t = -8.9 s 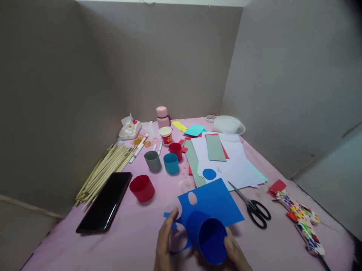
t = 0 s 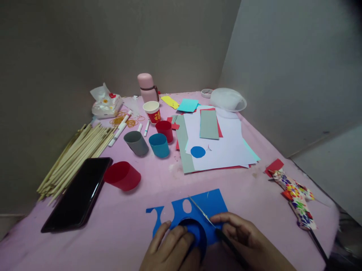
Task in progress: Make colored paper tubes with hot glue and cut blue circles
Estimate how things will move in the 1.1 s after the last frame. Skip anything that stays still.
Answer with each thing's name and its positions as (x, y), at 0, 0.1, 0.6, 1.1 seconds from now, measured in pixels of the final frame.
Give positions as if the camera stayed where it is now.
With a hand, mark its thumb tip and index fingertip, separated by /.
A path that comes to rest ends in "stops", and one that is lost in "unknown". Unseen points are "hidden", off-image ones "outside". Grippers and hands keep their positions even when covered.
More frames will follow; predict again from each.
black-handled scissors: (217, 230) (215, 235) (224, 235) (223, 238)
right hand: (216, 233)/(209, 225) (214, 237)/(206, 230) (223, 237)/(213, 229) (224, 237)/(212, 229)

